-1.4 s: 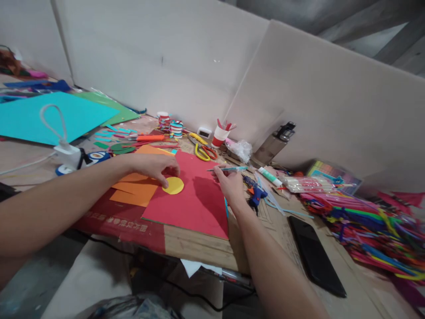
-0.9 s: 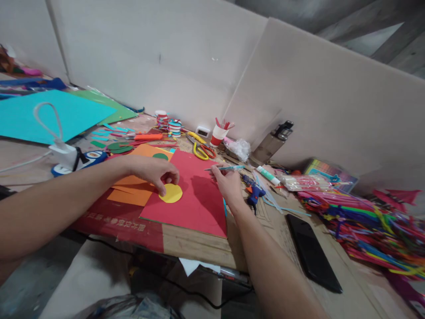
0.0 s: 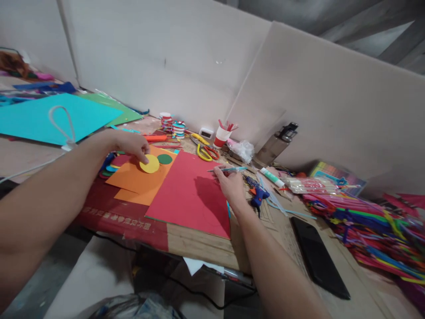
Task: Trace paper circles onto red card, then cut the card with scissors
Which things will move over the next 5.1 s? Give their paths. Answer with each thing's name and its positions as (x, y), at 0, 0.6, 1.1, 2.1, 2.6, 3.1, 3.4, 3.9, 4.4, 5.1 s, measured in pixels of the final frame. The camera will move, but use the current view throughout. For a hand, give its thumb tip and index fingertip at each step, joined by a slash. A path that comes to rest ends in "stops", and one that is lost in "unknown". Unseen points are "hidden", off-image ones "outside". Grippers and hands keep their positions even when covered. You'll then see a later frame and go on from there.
yellow paper circle: (149, 164) (149, 165) (149, 165) (149, 165) (149, 165) (149, 165) (149, 165) (149, 165) (150, 165) (183, 167)
dark green paper circle: (164, 159) (165, 159) (165, 159) (184, 161) (187, 204) (187, 207) (175, 171) (167, 168) (138, 198) (138, 198)
light blue patterned pen: (227, 169) (237, 167) (236, 168) (244, 172) (237, 176) (231, 176) (232, 177) (217, 167) (211, 167) (219, 168)
left hand: (148, 165)/(141, 160) (168, 161)/(162, 156) (169, 161)/(163, 157) (185, 156)/(183, 154) (191, 198)/(188, 195) (189, 202)/(186, 197) (178, 165)/(174, 163) (170, 163)/(163, 163) (150, 167)/(153, 158) (181, 165)/(181, 160)
right hand: (215, 166)/(213, 172) (224, 162)/(223, 167) (222, 164)/(221, 169) (232, 166)/(230, 170) (222, 172)/(221, 176) (218, 174)/(216, 178) (218, 174)/(216, 179) (205, 164)/(204, 170) (199, 165)/(199, 171) (208, 163)/(206, 169)

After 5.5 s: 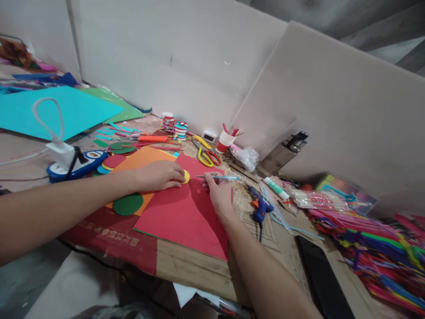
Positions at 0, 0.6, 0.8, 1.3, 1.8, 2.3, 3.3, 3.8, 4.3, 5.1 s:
light blue patterned pen: (218, 177) (216, 178) (215, 178) (196, 161) (190, 160) (185, 154) (191, 155) (191, 156) (201, 153) (194, 157)
left hand: (182, 181)/(184, 183) (182, 186)/(180, 184) (184, 195)/(182, 184) (188, 213)/(185, 180) (190, 216)/(187, 180) (189, 217)/(187, 180) (194, 217)/(191, 192) (189, 217)/(190, 192) (189, 208)/(184, 187) (187, 208)/(186, 185)
right hand: (206, 172)/(204, 177) (205, 174)/(202, 178) (205, 173)/(203, 178) (183, 160)/(183, 163) (178, 159)/(178, 165) (174, 157)/(176, 166) (182, 152)/(184, 161) (182, 154)/(182, 163) (194, 149)/(193, 156) (182, 156)/(182, 163)

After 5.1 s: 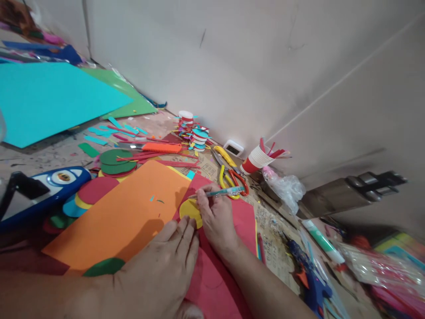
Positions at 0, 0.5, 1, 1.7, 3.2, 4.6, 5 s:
light blue patterned pen: (218, 193) (215, 191) (213, 194) (211, 194) (207, 193) (205, 199) (205, 197)
left hand: (199, 295)/(200, 237) (204, 290)/(196, 240) (208, 290)/(201, 230) (206, 293)/(201, 230) (205, 288)/(199, 227) (208, 302)/(201, 233) (208, 307)/(203, 232)
right hand: (200, 189)/(197, 198) (200, 187)/(198, 198) (197, 190)/(195, 200) (193, 191)/(191, 202) (189, 195)/(187, 204) (187, 200)/(183, 208) (187, 199)/(184, 208)

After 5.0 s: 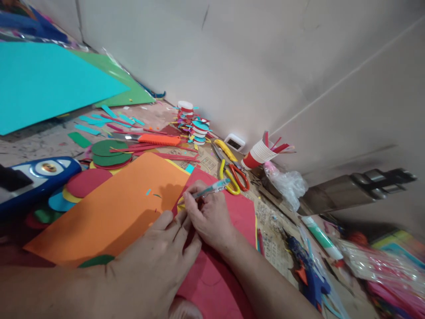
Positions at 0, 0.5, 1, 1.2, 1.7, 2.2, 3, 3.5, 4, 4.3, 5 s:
yellow paper circle: (185, 206) (186, 207) (186, 206) (186, 207) (186, 207) (186, 207) (185, 207) (183, 207) (182, 207) (189, 210) (195, 232)
light blue patterned pen: (205, 192) (209, 189) (208, 188) (209, 188) (211, 187) (207, 189) (206, 188) (205, 190) (202, 193) (217, 187) (229, 218)
left hand: (206, 305)/(202, 228) (208, 305)/(202, 229) (206, 302)/(203, 228) (207, 304)/(204, 230) (206, 305)/(202, 228) (206, 309)/(200, 227) (207, 310)/(202, 228) (206, 314)/(203, 234) (200, 310)/(202, 235) (203, 317)/(202, 235) (194, 215)/(194, 214)
right hand: (186, 193)/(182, 203) (188, 190)/(185, 200) (188, 189)/(185, 197) (190, 186)/(187, 196) (191, 186)/(189, 196) (187, 189)/(185, 199) (187, 187)/(185, 198) (184, 192)/(181, 201) (183, 197)/(182, 208) (194, 186)/(191, 195) (212, 209)/(206, 211)

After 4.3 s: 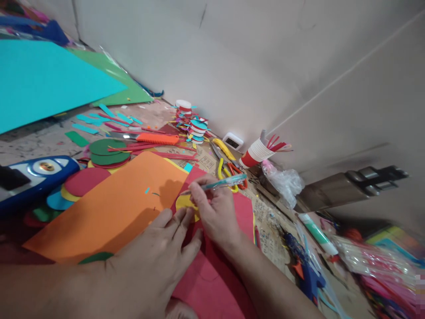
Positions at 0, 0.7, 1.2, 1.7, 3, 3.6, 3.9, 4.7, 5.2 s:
yellow paper circle: (187, 207) (193, 228) (187, 214) (183, 210) (181, 210) (185, 214) (186, 214) (180, 147) (165, 148)
light blue patterned pen: (214, 184) (226, 215) (226, 215) (204, 211) (201, 212) (222, 216) (222, 215) (248, 228) (257, 220)
left hand: (201, 311)/(201, 232) (192, 213)/(192, 212) (190, 200)/(186, 195) (183, 195)/(185, 192) (183, 196)/(185, 192) (190, 199)/(186, 194) (190, 180)/(182, 187) (177, 146)/(178, 143) (169, 145)/(165, 143)
right hand: (192, 184)/(190, 192) (210, 206)/(205, 208) (209, 207)/(204, 210) (180, 208)/(179, 211) (180, 209)/(179, 214) (202, 207)/(197, 213) (202, 207)/(198, 213) (231, 215)/(222, 214) (247, 206)/(236, 207)

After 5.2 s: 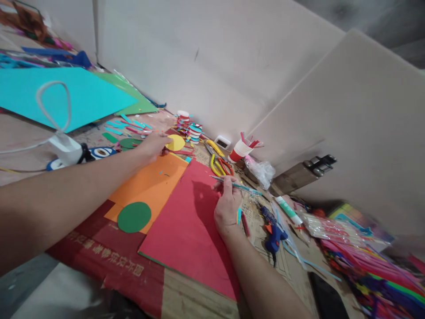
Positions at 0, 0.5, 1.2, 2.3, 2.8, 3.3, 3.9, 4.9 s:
yellow paper circle: (175, 143) (174, 144) (174, 149) stops
light blue patterned pen: (235, 185) (233, 185) (230, 183) (253, 196) (220, 200) (203, 184) stops
left hand: (175, 142)/(173, 140) (173, 142)/(170, 139) (173, 150)/(173, 139) stops
right hand: (228, 176)/(223, 180) (224, 175)/(219, 180) (221, 175)/(217, 180) (241, 185)/(237, 188) (203, 192)/(202, 192) (188, 181)/(186, 186) stops

